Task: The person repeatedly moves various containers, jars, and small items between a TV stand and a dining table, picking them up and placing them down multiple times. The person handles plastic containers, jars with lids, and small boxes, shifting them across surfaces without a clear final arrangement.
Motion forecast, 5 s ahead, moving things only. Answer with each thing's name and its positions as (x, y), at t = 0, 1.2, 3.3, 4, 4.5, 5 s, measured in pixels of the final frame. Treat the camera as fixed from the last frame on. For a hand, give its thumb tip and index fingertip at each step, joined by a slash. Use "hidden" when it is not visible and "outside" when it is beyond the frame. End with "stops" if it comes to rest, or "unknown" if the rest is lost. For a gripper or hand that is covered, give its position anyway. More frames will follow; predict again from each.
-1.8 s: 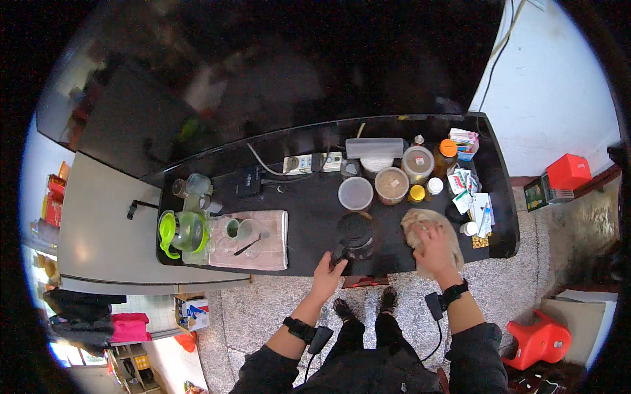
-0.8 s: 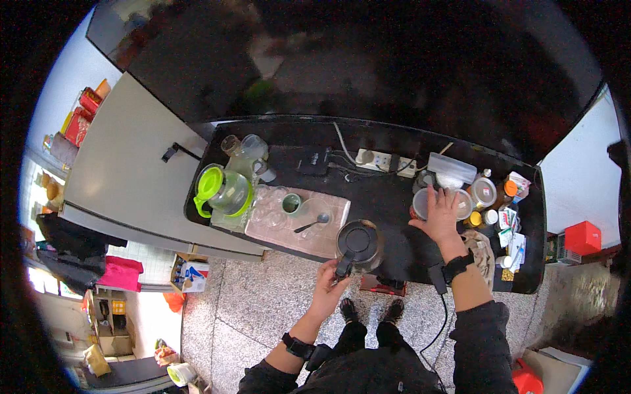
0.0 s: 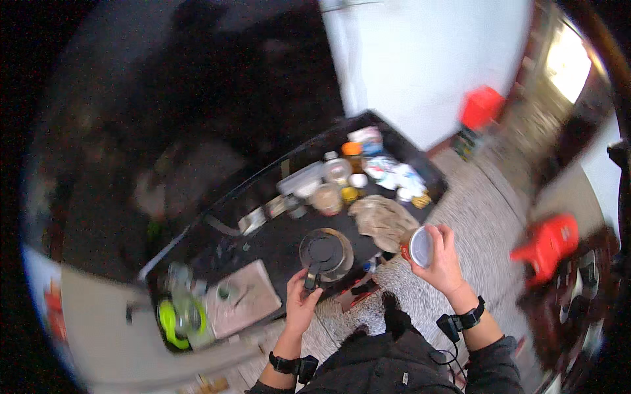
left hand: (319, 291)/(310, 275) outside outside outside outside outside

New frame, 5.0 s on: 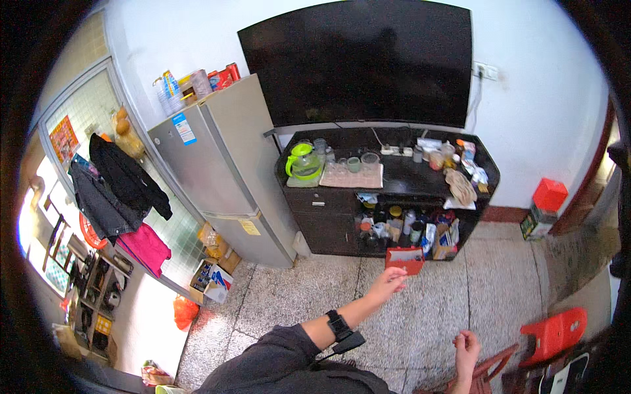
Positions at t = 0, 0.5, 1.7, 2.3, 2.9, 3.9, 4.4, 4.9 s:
clear plastic jar with tan contents: (436, 160) (436, 160) (436, 160) (436, 160) (435, 161) (447, 173) (453, 172) (484, 187)
small bottle with yellow cap: hidden (448, 162) (448, 162) (448, 162) (446, 163) (451, 169) (458, 167) (498, 187)
small bottle with white cap: hidden (456, 160) (456, 160) (455, 167) (452, 168) (458, 174) (465, 173) (503, 196)
left hand: (402, 278)/(404, 273) (374, 199)/(374, 199) (423, 160)/(417, 158) (442, 171)/(427, 160) (441, 171)/(427, 161) (448, 182)/(443, 171) (453, 180)/(451, 172) (474, 195)/(491, 187)
right hand: (461, 336)/(460, 333) (452, 211)/(452, 211) (442, 175)/(446, 170) (450, 174)/(454, 165) (446, 172)/(449, 166) (451, 177)/(453, 172) (456, 175)/(459, 171) (494, 194)/(501, 193)

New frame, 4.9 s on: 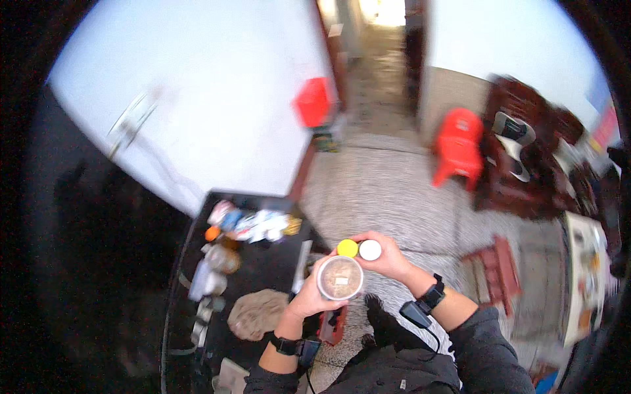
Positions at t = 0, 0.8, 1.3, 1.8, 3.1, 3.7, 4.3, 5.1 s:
clear plastic jar with tan contents: (340, 279) (573, 340) (580, 320) (573, 315) (576, 301) hidden hidden hidden
small bottle with yellow cap: (347, 248) (580, 334) (583, 319) (576, 314) (578, 309) hidden hidden hidden
small bottle with white cap: (370, 250) (578, 345) (581, 329) (574, 323) (576, 317) hidden hidden hidden
left hand: (348, 303)/(335, 254) (566, 350)/(579, 329) (576, 325)/(584, 314) (570, 319)/(575, 312) (575, 282)/(574, 275) (510, 357)/(503, 353) outside (276, 391)/(270, 389)
right hand: (353, 260)/(353, 241) (575, 339)/(579, 334) (579, 322)/(581, 321) (571, 318)/(574, 316) (573, 333)/(573, 332) (569, 283)/(566, 281) (455, 348)/(450, 345) (278, 259)/(282, 258)

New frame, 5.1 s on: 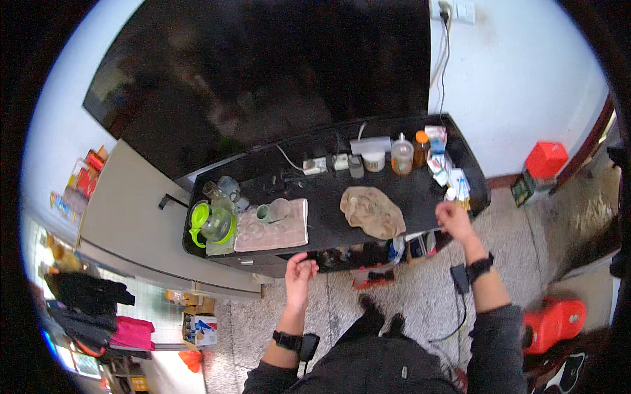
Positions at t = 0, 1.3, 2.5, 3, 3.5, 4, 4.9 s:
amber jar with orange lid: (421, 146) (421, 146) (425, 149) (408, 180) (370, 199) (353, 208) (304, 330)
plastic jar with orange label and stickered lid: (401, 157) (401, 157) (401, 157) (401, 157) (397, 158) (395, 161) (339, 262)
left hand: (307, 261)/(304, 254) (324, 202)/(324, 198) (355, 202)/(355, 198) (403, 204)/(387, 180) (385, 207)/(361, 194) (372, 214)/(346, 203) (325, 323)/(291, 328)
right hand: (437, 209)/(437, 212) (535, 236)/(522, 240) (422, 158)/(422, 143) (409, 191)/(404, 173) (390, 170)/(397, 141) (393, 170)/(399, 140) (352, 274)/(319, 245)

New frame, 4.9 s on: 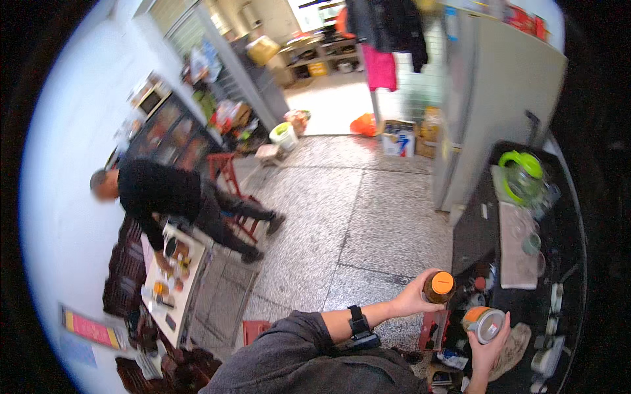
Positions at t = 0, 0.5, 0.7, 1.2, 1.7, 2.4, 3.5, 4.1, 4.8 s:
amber jar with orange lid: (440, 286) (330, 257) (328, 264) (380, 272) (296, 295) (197, 304) (170, 296) (172, 296) (169, 285)
plastic jar with orange label and stickered lid: (484, 323) (403, 273) (401, 269) (477, 282) (381, 266) (218, 263) (177, 260) (174, 265) (166, 268)
left hand: (442, 307)/(442, 270) (345, 271)/(328, 243) (343, 276)/(320, 251) (398, 290)/(385, 264) (319, 300)/(291, 287) (210, 299)/(199, 306) (180, 291)/(175, 302) (183, 293)/(178, 301) (180, 287)/(176, 295)
right hand: (472, 337)/(509, 312) (413, 290)/(432, 247) (407, 286)/(426, 243) (464, 303)/(492, 263) (395, 276)/(394, 234) (244, 270)/(226, 244) (193, 266)/(187, 250) (192, 272)/(186, 256) (186, 274)/(181, 256)

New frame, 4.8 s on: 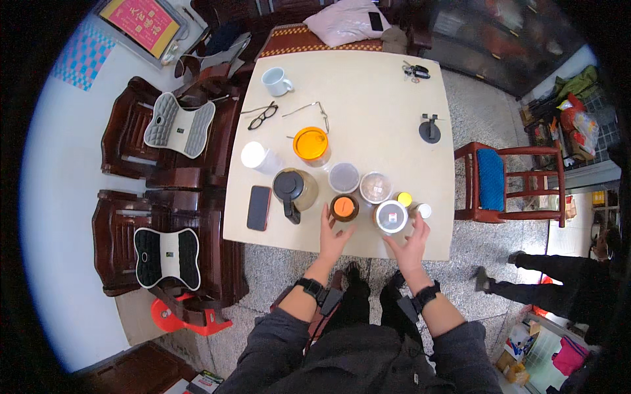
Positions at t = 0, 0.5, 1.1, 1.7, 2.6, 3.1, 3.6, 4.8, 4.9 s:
plastic jar with orange label and stickered lid: (390, 218) (382, 203) (384, 208) hidden hidden hidden hidden hidden hidden
left hand: (353, 227)/(325, 205) (317, 245)/(296, 228) (389, 248)/(388, 236) (503, 391)/(508, 386) outside outside outside outside outside
right hand: (387, 239)/(424, 212) (378, 221)/(414, 199) (476, 315)/(487, 309) outside outside outside outside outside outside

